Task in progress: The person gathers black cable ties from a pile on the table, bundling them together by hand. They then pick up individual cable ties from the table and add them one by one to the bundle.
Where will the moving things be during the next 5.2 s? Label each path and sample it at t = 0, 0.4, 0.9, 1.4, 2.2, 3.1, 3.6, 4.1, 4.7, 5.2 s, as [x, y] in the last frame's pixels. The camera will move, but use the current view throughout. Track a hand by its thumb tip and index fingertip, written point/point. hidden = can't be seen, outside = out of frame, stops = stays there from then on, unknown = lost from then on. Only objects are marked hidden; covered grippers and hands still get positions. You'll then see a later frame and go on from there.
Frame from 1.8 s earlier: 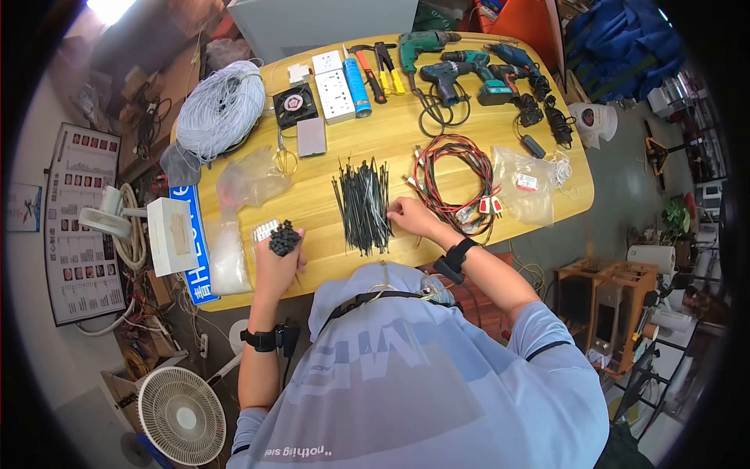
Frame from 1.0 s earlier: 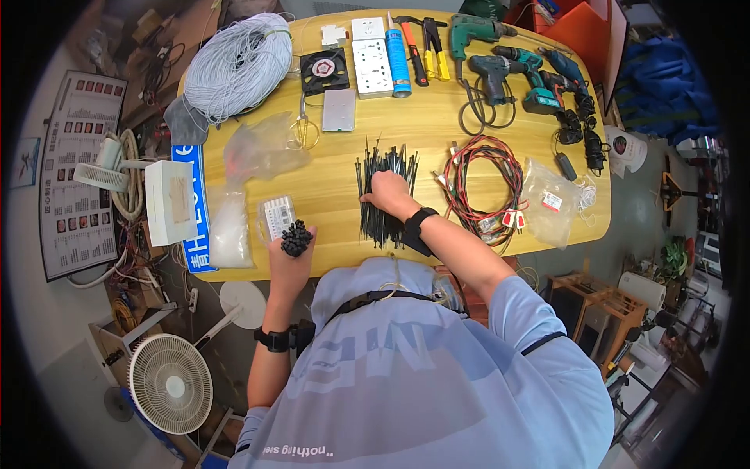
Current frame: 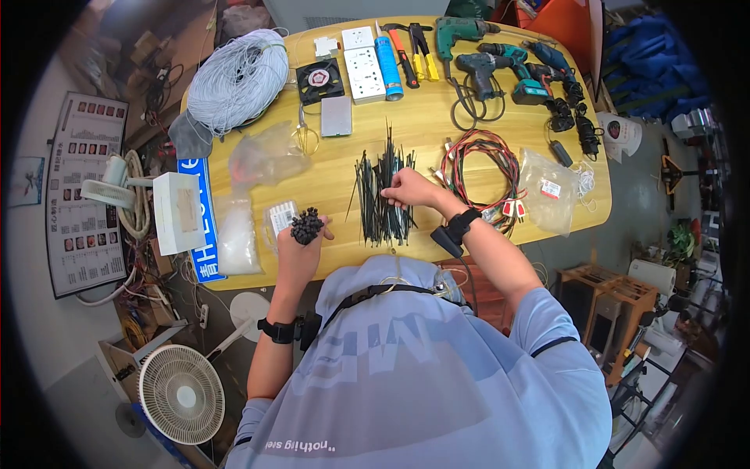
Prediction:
thick bundle of black cable ties: [306, 231] [316, 222] [313, 223] [319, 219] [341, 215] [328, 214] [333, 216] [332, 220] [310, 215] [310, 209]
small bunch of black cable ties: [388, 174] [396, 161] [420, 159] [431, 148] [415, 160] [417, 162] [421, 161] [435, 155] [447, 142] [378, 173]
left hand: [324, 220]/[326, 231] [339, 215]/[340, 216] [339, 214]/[333, 218] [343, 209]/[331, 219] [369, 210]/[367, 211] [358, 203]/[354, 195] [365, 210]/[362, 204] [363, 212]/[360, 209] [336, 207]/[334, 203] [340, 184]/[339, 175]
right hand: [382, 192]/[392, 199] [381, 183]/[391, 193] [406, 170]/[412, 177] [417, 157]/[420, 166] [406, 164]/[403, 171] [412, 162]/[407, 170] [423, 153]/[408, 164] [452, 138]/[440, 145] [444, 142]/[435, 166] [380, 187]/[383, 196]

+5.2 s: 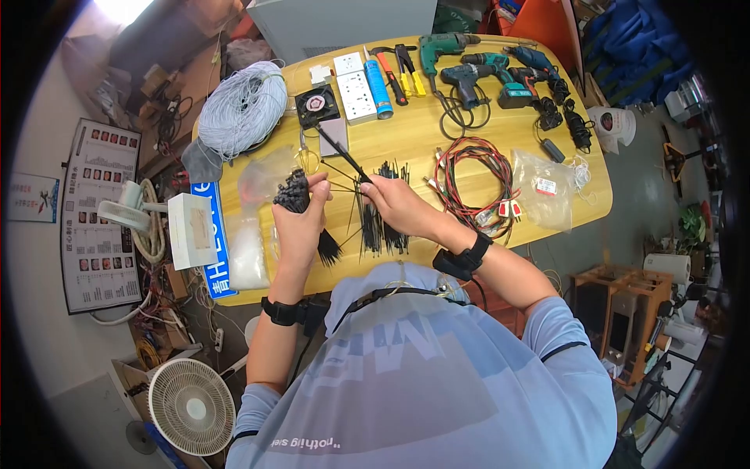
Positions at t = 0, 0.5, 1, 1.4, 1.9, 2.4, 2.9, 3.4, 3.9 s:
thick bundle of black cable ties: [302, 209] [319, 205] [315, 206] [282, 207] [297, 205] [304, 201] [305, 199] [260, 192] [308, 205]
small bunch of black cable ties: [362, 176] [347, 179] [346, 180] [363, 177] [360, 190] [348, 192] [347, 193] [366, 206] [389, 168]
left hand: [327, 184]/[327, 179] [339, 179]/[339, 175] [326, 174]/[338, 176] [275, 175]/[291, 185] [306, 170]/[310, 177] [318, 167]/[323, 166] [313, 164]/[324, 160] [256, 152]/[267, 148] [329, 183]/[333, 194]
right hand: [364, 187]/[369, 197] [347, 188]/[349, 203] [349, 193]/[349, 216] [363, 185]/[360, 205] [364, 198]/[372, 224] [357, 207]/[367, 231] [359, 211]/[369, 234] [386, 221]/[396, 235] [367, 177]/[367, 179]

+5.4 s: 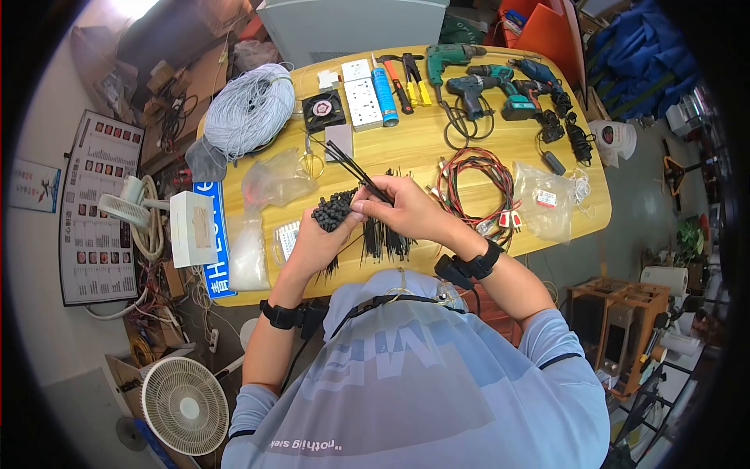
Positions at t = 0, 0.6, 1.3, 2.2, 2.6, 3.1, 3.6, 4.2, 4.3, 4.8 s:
thick bundle of black cable ties: [330, 222] [312, 215] [335, 219] [325, 209] [281, 202] [268, 204] [278, 206] [310, 221] [326, 224] [340, 231]
small bunch of black cable ties: [375, 190] [382, 178] [373, 195] [361, 192] [375, 201] [387, 195] [377, 205] [388, 201] stops
left hand: [359, 216]/[361, 214] [338, 199]/[338, 193] [354, 206]/[358, 202] [335, 176]/[351, 180] [277, 169]/[293, 169] [247, 171]/[265, 165] [257, 172]/[274, 169] [331, 200]/[334, 206] [345, 213]/[345, 216] [360, 229]/[363, 231]
right hand: [356, 206]/[360, 209] [370, 187]/[380, 209] [357, 208]/[377, 221] [354, 198]/[354, 228] [374, 197]/[368, 223] [368, 207]/[370, 215] [356, 226]/[363, 224] [385, 218]/[393, 225] [381, 216]/[387, 224] [373, 212]/[382, 220]

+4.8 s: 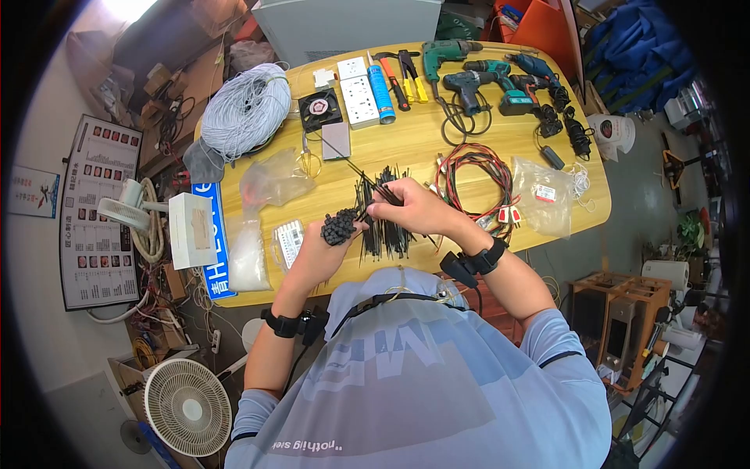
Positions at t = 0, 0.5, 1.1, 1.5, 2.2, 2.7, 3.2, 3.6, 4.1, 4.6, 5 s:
thick bundle of black cable ties: [337, 230] [335, 213] [342, 201] [339, 207] [331, 218] [321, 222] [324, 210] [318, 211] [329, 215] [331, 220] [330, 227]
small bunch of black cable ties: [387, 195] [375, 167] [368, 161] [366, 171] [387, 150] [438, 106] [336, 225] [332, 195] [347, 192] [356, 194] [361, 195]
left hand: [358, 227]/[360, 229] [359, 195]/[363, 201] [367, 180]/[364, 170] [365, 195]/[366, 202] [360, 205]/[360, 217] [344, 206]/[345, 219] [325, 170]/[339, 176] [331, 179]/[342, 184] [347, 186]/[353, 181] [353, 198]/[358, 203] [354, 208]/[360, 209]
right hand: [370, 210]/[379, 218] [378, 159]/[357, 176] [370, 162]/[348, 163] [370, 166]/[357, 168] [397, 135]/[383, 145] [444, 100]/[425, 105] [356, 248]/[353, 236] [360, 210]/[361, 191] [353, 202]/[352, 205] [368, 176]/[367, 177] [374, 174]/[369, 174]

